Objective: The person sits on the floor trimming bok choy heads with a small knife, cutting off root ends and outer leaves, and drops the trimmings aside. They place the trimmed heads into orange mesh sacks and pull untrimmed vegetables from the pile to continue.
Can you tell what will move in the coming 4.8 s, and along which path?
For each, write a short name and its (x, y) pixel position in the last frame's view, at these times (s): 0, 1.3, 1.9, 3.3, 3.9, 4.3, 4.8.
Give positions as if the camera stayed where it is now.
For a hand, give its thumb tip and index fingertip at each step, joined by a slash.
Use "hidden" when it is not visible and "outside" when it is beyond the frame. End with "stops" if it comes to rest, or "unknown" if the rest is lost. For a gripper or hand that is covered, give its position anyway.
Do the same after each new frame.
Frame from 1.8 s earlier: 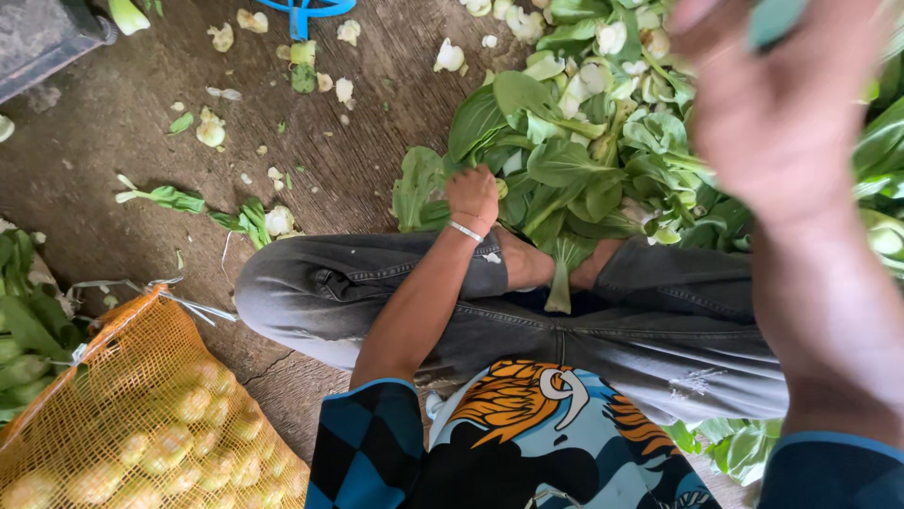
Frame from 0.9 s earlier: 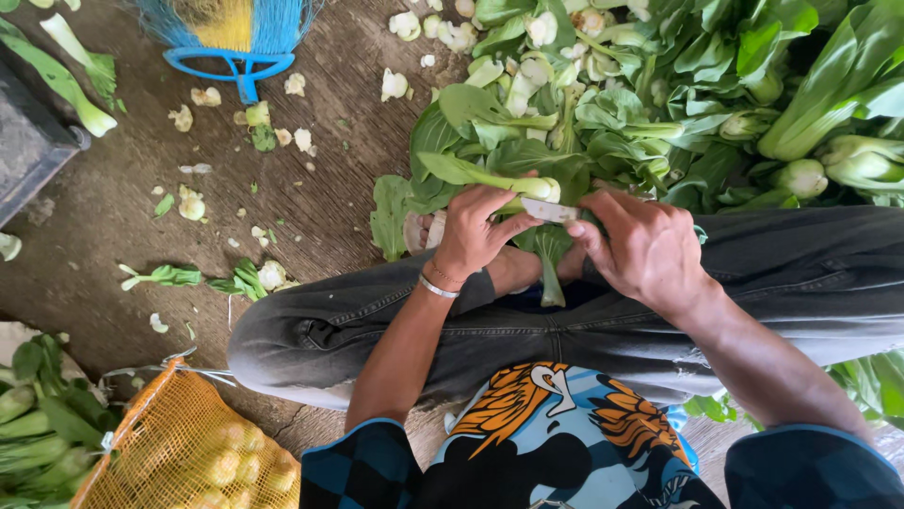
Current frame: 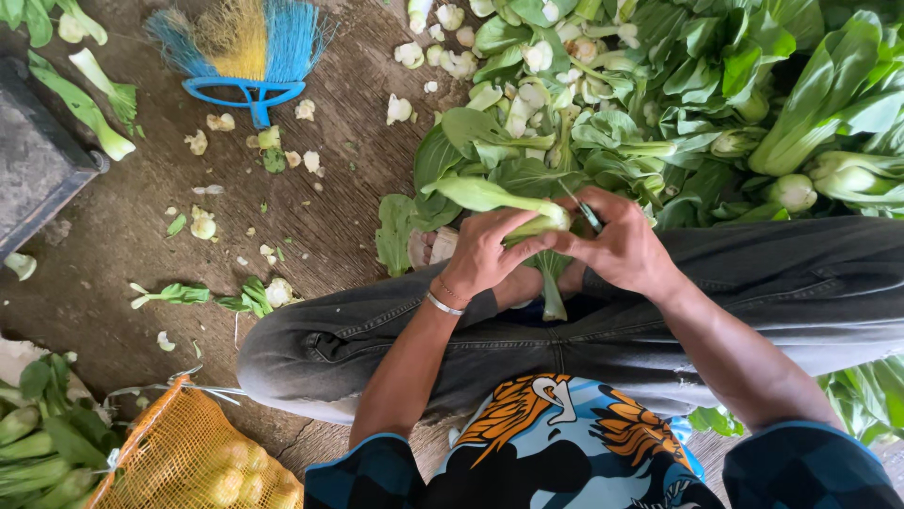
small knife with teal handle: (586, 213) hidden (709, 98) (537, 233) (555, 215) (581, 199) (558, 217)
large bok choy head: hidden (806, 158) (629, 113) (521, 221) (528, 217) (537, 229) (551, 249)
left hand: (549, 242)/(542, 202) (513, 279)/(496, 251) (566, 254)/(528, 173) (538, 244)/(514, 192) (546, 248)/(524, 188) (560, 257)/(529, 178) (569, 278)/(564, 206)
right hand: (557, 240)/(561, 216) (738, 70)/(789, 70) (676, 139)/(703, 136) (550, 241)/(570, 223) (572, 222)/(591, 197) (597, 217)/(603, 190) (562, 264)/(556, 206)

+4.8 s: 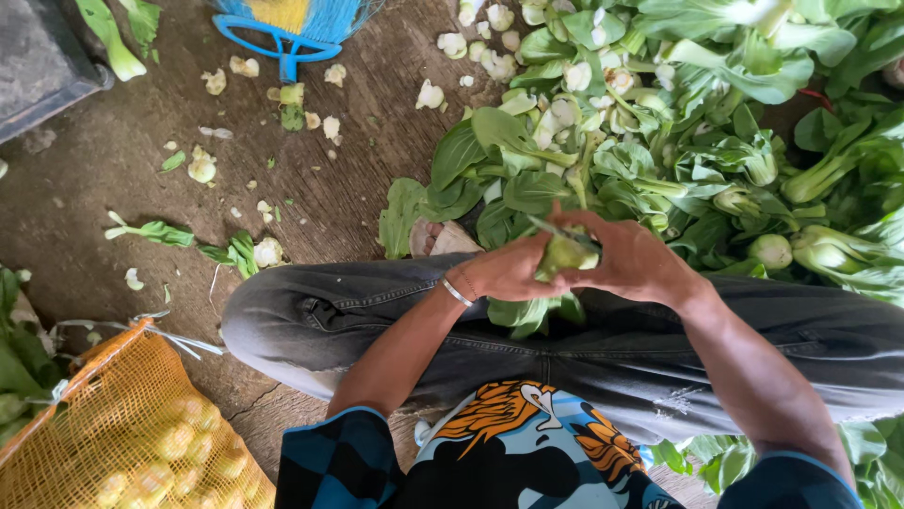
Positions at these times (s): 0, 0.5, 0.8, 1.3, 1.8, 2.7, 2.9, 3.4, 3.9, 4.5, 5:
small knife with teal handle: (568, 235) hidden hidden hidden hidden (564, 164) (556, 214) (524, 210) (526, 217) (591, 182) (572, 195)
pale-leaved bok choy head: hidden hidden hidden hidden hidden (513, 201) (482, 175) (496, 179) (512, 200) (530, 199) (534, 222)
left hand: (567, 295)/(574, 225) (512, 290)/(501, 223) (511, 292)/(507, 233) (514, 284)/(512, 234) (545, 263)/(545, 200) (528, 199)/(517, 147) (470, 148)/(467, 115) (530, 214)/(490, 151) (532, 233)/(514, 174) (553, 250)/(523, 170) (547, 263)/(540, 189)
right hand: (563, 281)/(566, 223) (663, 106)/(685, 40) (753, 168)/(770, 163) (731, 265)/(753, 239) (697, 217)/(741, 179) (547, 216)/(543, 154) (562, 249)/(551, 202) (524, 222)/(556, 203) (525, 229)/(566, 205) (560, 228)/(568, 173) (546, 210)/(523, 201)

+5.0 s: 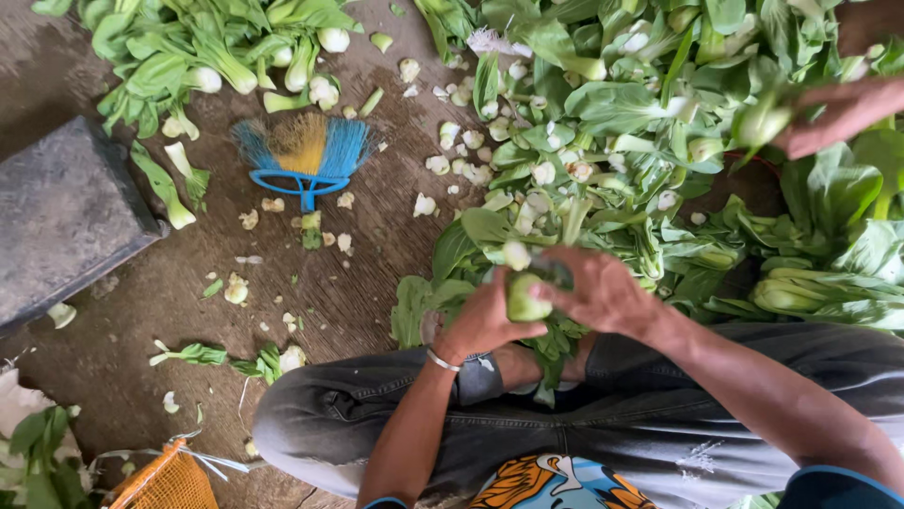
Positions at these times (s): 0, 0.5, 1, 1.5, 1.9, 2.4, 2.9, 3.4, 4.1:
small knife with teal handle: (551, 269) (636, 225) (707, 188) hidden hidden hidden (550, 243) (534, 303) (559, 305)
pale-leaved bok choy head: (527, 297) (581, 246) hidden hidden hidden hidden hidden hidden hidden
plump leafy bok choy head: (809, 294) (809, 294) (809, 294) (809, 294) (809, 294) (746, 225) (528, 281) (520, 289) (516, 299)
left hand: (545, 333)/(527, 268) (479, 288)/(451, 264) (507, 327)/(486, 287) (509, 347)/(497, 305) (510, 343)/(498, 301) (539, 323)/(528, 275) (554, 290)/(521, 251) (542, 302)/(512, 271) (529, 295)/(501, 275)
right hand: (531, 284)/(509, 279) (588, 204)/(571, 153) (710, 198)/(710, 186) (769, 298)/(773, 280) (693, 262)/(708, 235) (798, 237)/(858, 198) (540, 261)/(540, 233) (542, 320)/(558, 286) (564, 317)/(577, 294)

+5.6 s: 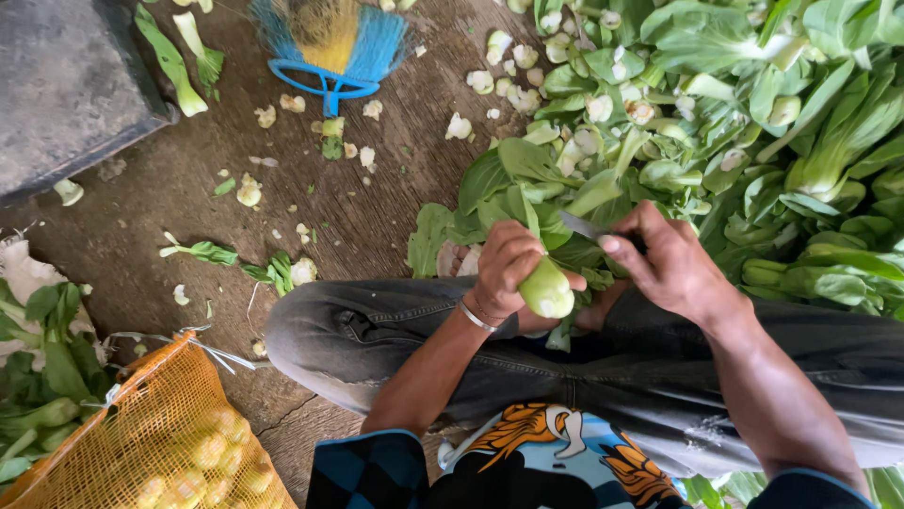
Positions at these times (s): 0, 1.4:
left hand: (578, 281)/(536, 257) (551, 316)/(530, 284)
right hand: (600, 248)/(619, 233) (715, 217)/(712, 205)

